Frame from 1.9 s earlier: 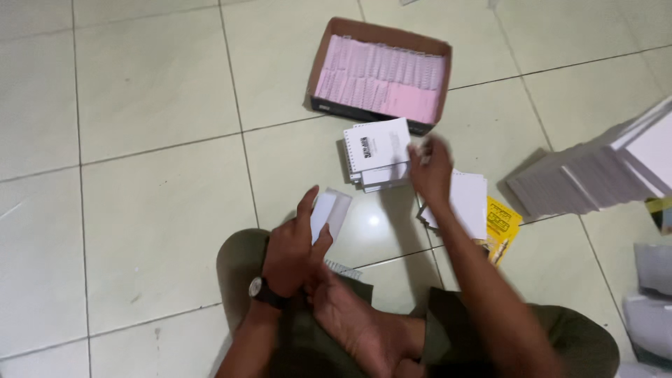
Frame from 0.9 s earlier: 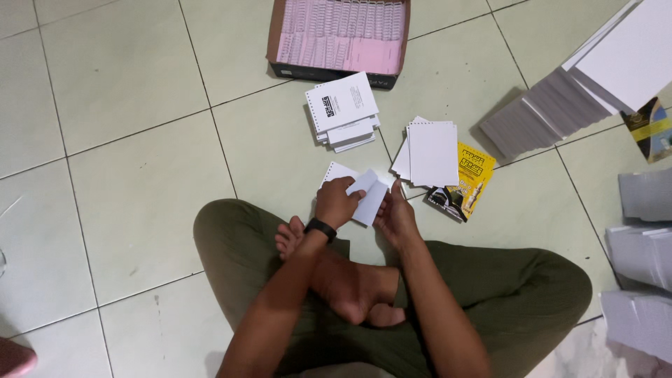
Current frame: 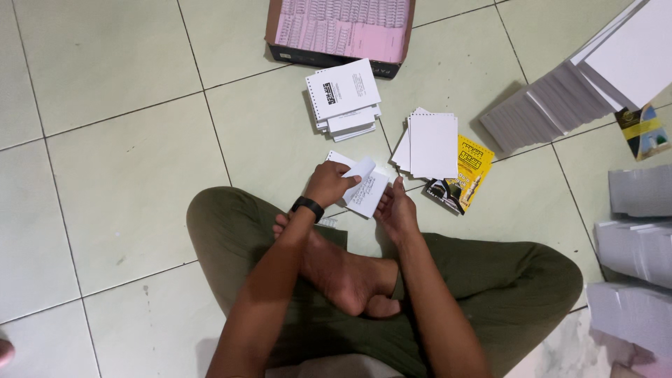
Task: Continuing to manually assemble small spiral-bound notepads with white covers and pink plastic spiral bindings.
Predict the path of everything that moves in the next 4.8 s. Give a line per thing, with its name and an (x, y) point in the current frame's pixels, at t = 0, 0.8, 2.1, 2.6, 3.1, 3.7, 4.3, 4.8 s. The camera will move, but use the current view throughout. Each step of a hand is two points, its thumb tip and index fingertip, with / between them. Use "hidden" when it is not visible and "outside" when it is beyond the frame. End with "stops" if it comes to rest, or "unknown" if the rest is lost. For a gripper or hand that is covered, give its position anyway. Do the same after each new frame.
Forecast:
right hand: (402, 174)/(375, 184) (402, 175)/(375, 186) (395, 175)/(375, 187) (393, 176)/(377, 187) (384, 178)/(375, 189) (376, 194)/(389, 172) (378, 192)/(383, 173) (387, 195)/(383, 174)

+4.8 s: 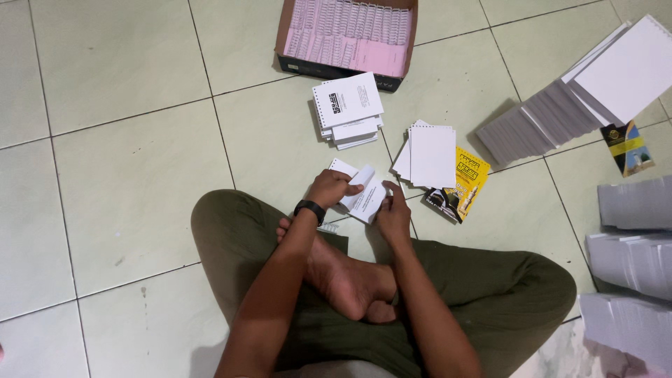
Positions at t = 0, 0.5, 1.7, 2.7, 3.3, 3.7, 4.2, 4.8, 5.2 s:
white printed page stack: hidden hidden (373, 195) (347, 95) stops
white punched notepad page stack: (356, 188) (356, 188) (350, 184) (287, 175) (356, 200) (367, 179) (367, 181) (322, 141) (307, 159)
left hand: (357, 191)/(354, 187) (359, 191)/(355, 186) (365, 201)/(359, 187) (275, 188)/(273, 176) (350, 231)/(362, 221) (353, 186)/(342, 160) (355, 186)/(353, 176) (322, 143)/(306, 133) (302, 160)/(291, 150)
right hand: (387, 201)/(384, 181) (389, 202)/(385, 182) (370, 205)/(370, 189) (352, 117)/(385, 114) (365, 212)/(364, 191) (380, 193)/(379, 179) (381, 195)/(382, 187) (337, 228)/(339, 201) (380, 206)/(385, 191)

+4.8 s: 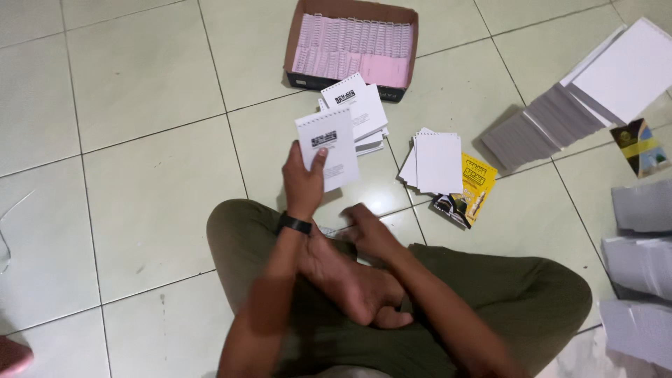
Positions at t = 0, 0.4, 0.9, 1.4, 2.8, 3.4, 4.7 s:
white punched notepad page stack: (328, 149) (315, 168) (330, 162) (334, 164) (351, 176) (360, 185) (360, 188)
yellow and black printed cover: (467, 191) (467, 191) (467, 191) (467, 191) (467, 191) (471, 186) (495, 194)
white spiral binding: hidden (366, 202) (378, 213) (379, 212) (400, 212) (410, 238) (410, 238)
white spiral binding: hidden (355, 212) hidden hidden (378, 241) stops
left hand: (327, 151)/(312, 143) (310, 169)/(299, 160) (328, 162)/(319, 158) (333, 163)/(325, 163) (350, 172)/(333, 162) (357, 180)/(353, 174) (359, 182)/(356, 175)
right hand: (345, 234)/(346, 208) (385, 211)/(389, 196) (384, 229)/(411, 201) (389, 218)/(390, 213) (405, 215)/(405, 199) (430, 204)/(449, 198) (500, 208)/(502, 213)

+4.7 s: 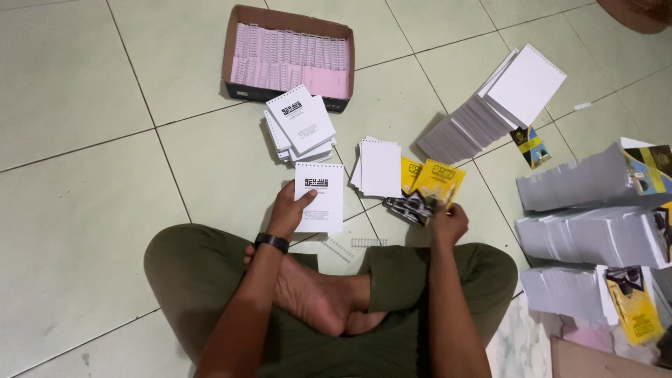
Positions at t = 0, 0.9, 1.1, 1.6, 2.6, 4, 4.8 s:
white punched notepad page stack: (318, 197) (323, 185) (327, 192) (327, 197) (324, 199) (325, 185) (325, 192)
yellow and black printed cover: (433, 192) (325, 193) (327, 199) (328, 196) (327, 199) hidden hidden
blank white cover sheet: (380, 169) (380, 169) (380, 169) (380, 169) (388, 164) (326, 191) (325, 192)
right hand: (440, 204)/(442, 208) (338, 200)/(337, 186) (338, 207)/(338, 200) (336, 210)/(338, 193) (388, 184)/(386, 183) (337, 200)/(338, 192) (337, 209)/(341, 190)

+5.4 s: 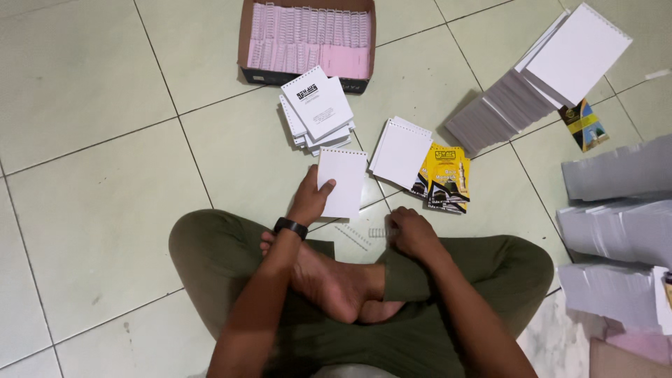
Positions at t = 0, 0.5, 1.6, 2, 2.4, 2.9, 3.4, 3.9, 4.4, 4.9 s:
white punched notepad page stack: (340, 183) (347, 193) (377, 271) (373, 286) (372, 291) (378, 292) (381, 307) (379, 302) (375, 297) (376, 290)
blank white cover sheet: (340, 183) (347, 193) (377, 271) (372, 286) (372, 290) (378, 292) (381, 307) (379, 301) (375, 297) (376, 290)
white spiral binding: (384, 232) (395, 189) (406, 236) (404, 250) (400, 250) (401, 252) (415, 276) (411, 265) (402, 260) (407, 256)
left hand: (334, 181)/(322, 166) (343, 188)/(326, 171) (367, 267)/(355, 262) (363, 278)/(365, 261) (360, 287)/(363, 255) (362, 289)/(366, 271) (369, 302)/(383, 279) (365, 296)/(372, 268) (363, 293)/(367, 265) (361, 284)/(364, 259)
right hand: (394, 240)/(392, 226) (404, 206)/(408, 194) (399, 243)/(406, 231) (394, 267)/(391, 228) (381, 255)/(389, 247) (387, 252)/(392, 256) (397, 277)/(403, 272) (401, 268)/(404, 271) (396, 267)/(406, 265) (407, 266)/(413, 271)

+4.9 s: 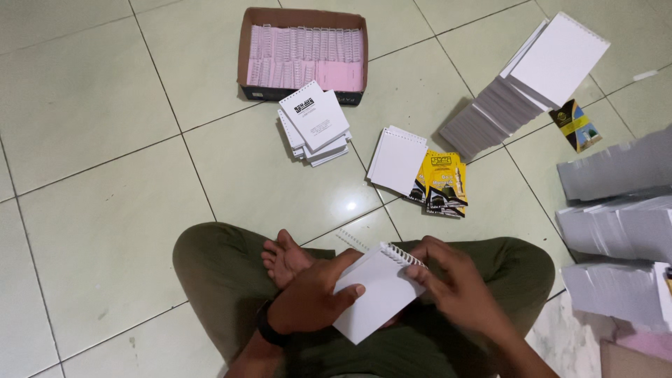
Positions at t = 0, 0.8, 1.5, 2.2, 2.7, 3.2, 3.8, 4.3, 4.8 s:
white punched notepad page stack: (376, 293) (372, 296) (374, 295) (373, 298) (375, 302) (380, 296) (383, 301) (373, 199) (401, 98)
blank white cover sheet: (376, 293) (372, 296) (374, 295) (373, 298) (375, 302) (380, 296) (383, 301) (373, 199) (401, 98)
white spiral binding: (402, 255) (400, 255) (408, 256) (406, 262) (401, 264) (411, 262) (409, 262) (370, 163) (402, 73)
left hand: (361, 287)/(364, 263) (356, 288)/(361, 260) (365, 285)/(371, 258) (362, 289)/(366, 264) (365, 297)/(368, 274) (362, 293)/(370, 267) (369, 296)/(377, 263) (361, 207)/(352, 190) (322, 176)/(322, 172)
right hand: (405, 268)/(411, 273) (412, 271)/(418, 278) (418, 267)/(432, 274) (411, 271)/(423, 271) (402, 276)/(400, 258) (397, 277)/(419, 272) (391, 266)/(405, 270) (393, 203)/(391, 187) (411, 112)/(419, 105)

